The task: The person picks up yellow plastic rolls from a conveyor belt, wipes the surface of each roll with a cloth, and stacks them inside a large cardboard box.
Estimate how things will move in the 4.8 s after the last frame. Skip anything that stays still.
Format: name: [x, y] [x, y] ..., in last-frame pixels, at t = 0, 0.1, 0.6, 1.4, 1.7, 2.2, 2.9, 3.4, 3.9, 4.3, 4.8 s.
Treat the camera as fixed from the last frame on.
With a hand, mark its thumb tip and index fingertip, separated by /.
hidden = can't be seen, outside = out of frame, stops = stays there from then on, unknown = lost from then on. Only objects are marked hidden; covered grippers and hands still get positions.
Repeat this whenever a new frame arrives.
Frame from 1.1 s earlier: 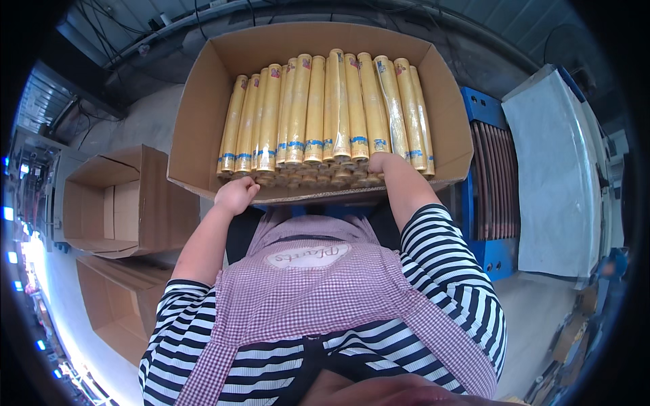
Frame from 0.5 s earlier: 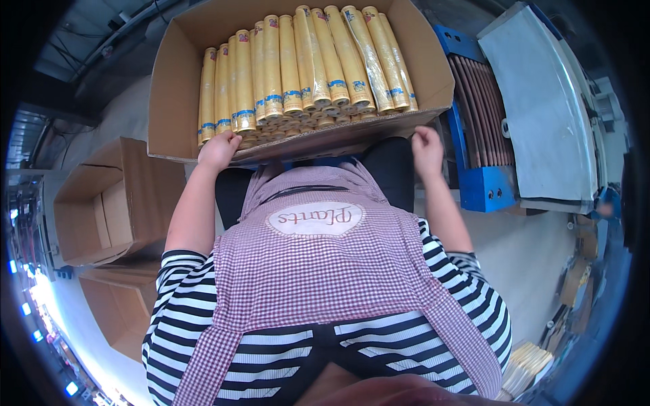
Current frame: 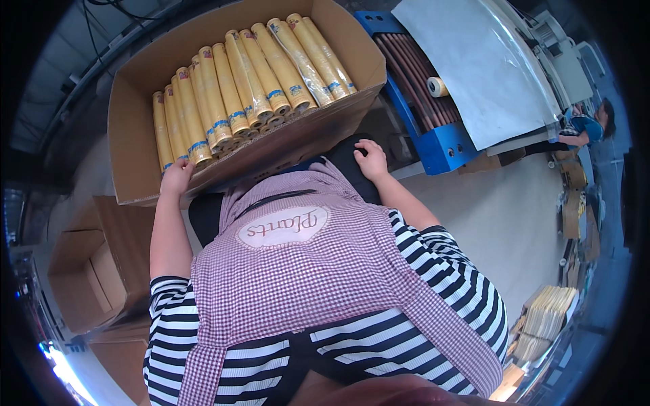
yellow plastic-wrapped roll: [438, 87] [438, 87] [438, 87] [420, 94] [366, 95] [282, 51] [272, 60] stops
right hand: [357, 152]/[358, 146] [354, 150]/[354, 144] [351, 149]/[352, 144] [404, 91]/[400, 90] [375, 158]/[354, 147] [295, 72]/[301, 67] [318, 116]/[327, 108] [328, 119]/[328, 111] stops

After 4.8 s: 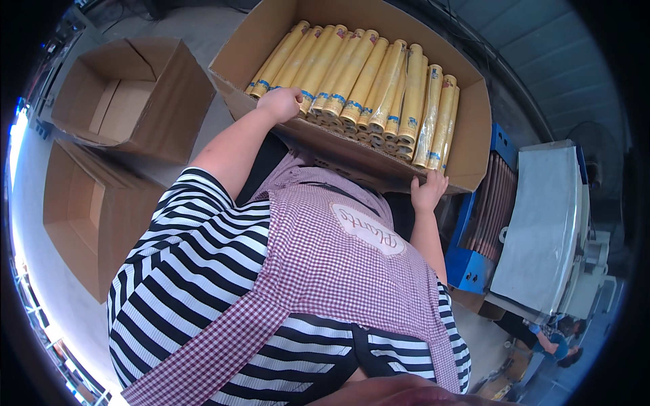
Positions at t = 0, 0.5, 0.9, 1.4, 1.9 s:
left hand: [295, 104]/[296, 102] [297, 99]/[296, 99] [294, 100]/[295, 100] [426, 225]/[465, 216] [473, 286]/[499, 286]
right hand: [417, 178]/[425, 172] [417, 178]/[425, 172] [416, 178]/[424, 172] [413, 173]/[429, 163] [485, 229]/[470, 212]

